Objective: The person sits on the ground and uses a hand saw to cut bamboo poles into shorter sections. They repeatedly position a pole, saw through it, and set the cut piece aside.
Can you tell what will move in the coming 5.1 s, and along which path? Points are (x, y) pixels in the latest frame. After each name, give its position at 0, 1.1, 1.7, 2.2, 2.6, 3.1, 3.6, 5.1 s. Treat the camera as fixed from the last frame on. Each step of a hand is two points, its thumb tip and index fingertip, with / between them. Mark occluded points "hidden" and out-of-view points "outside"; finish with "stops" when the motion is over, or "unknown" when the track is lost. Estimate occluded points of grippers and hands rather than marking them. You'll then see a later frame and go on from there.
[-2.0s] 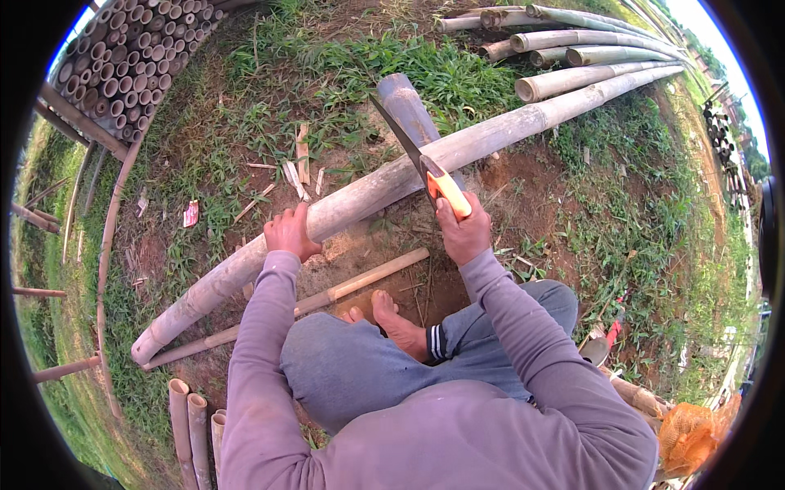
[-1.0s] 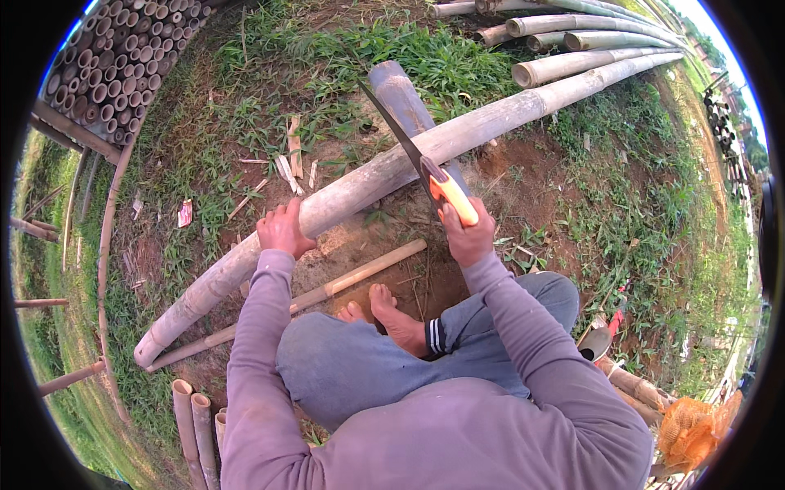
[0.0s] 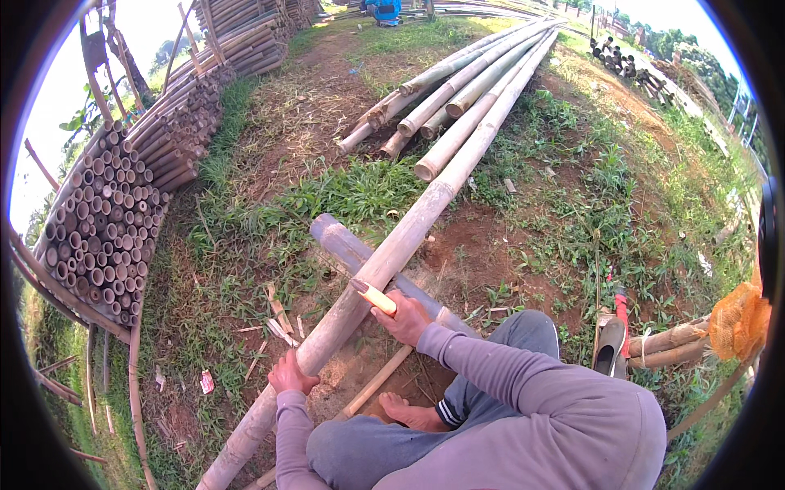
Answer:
right hand: (373, 311)/(382, 303) (373, 316)/(381, 308) (374, 311)/(384, 304) (374, 311)/(382, 302) (374, 311)/(382, 304) (373, 312)/(382, 302) (374, 312)/(383, 304) (378, 285)/(387, 285)

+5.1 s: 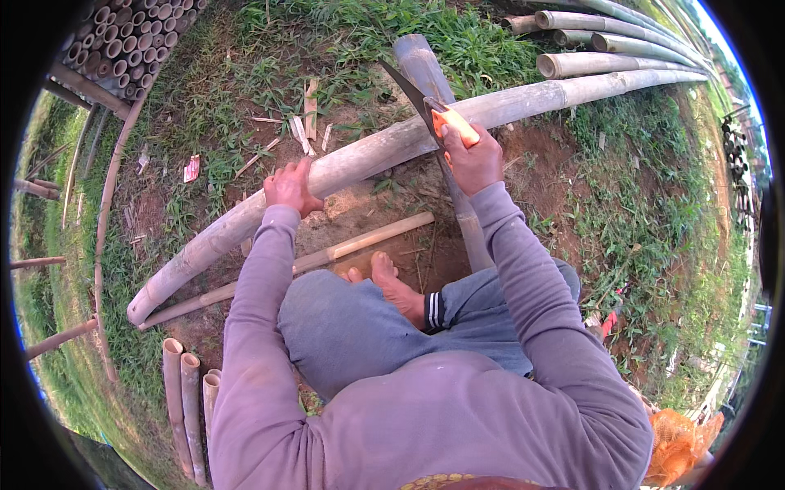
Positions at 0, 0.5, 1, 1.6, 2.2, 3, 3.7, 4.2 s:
hand saw with orange handle: (429, 109) (433, 120) (445, 162) (436, 127) (427, 113) (467, 213) (466, 211) (476, 230)
right hand: (445, 134)/(452, 139) (450, 148)/(459, 148) (466, 209)/(472, 207) (452, 165)/(459, 167) (441, 145)/(451, 150) (486, 271)/(492, 263) (486, 268)/(491, 260) (495, 289)/(500, 282)

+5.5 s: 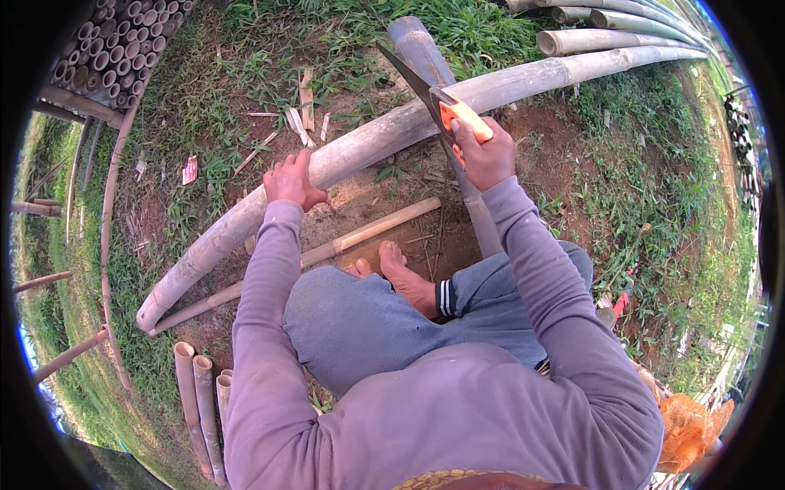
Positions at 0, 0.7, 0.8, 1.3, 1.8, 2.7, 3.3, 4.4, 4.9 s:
hand saw with orange handle: (433, 100) (439, 132) (481, 201) (464, 171) (449, 145) (436, 112) (425, 106) (443, 124) (432, 109)
right hand: (453, 123)/(459, 130) (463, 177)/(470, 177) (507, 261)/(513, 252) (489, 225)/(496, 220) (472, 194)/(479, 193) (456, 149)/(463, 153) (443, 142)/(450, 140) (469, 153)/(480, 148) (453, 139)/(464, 134)

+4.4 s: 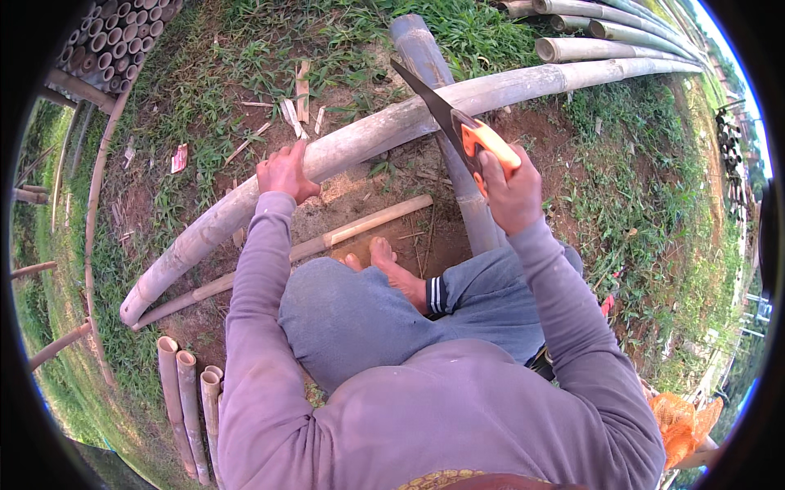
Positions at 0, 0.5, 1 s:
hand saw with orange handle: (456, 125) (445, 109) (444, 99)
right hand: (480, 156)/(490, 152) (464, 141)/(474, 137) (461, 117)/(473, 118)

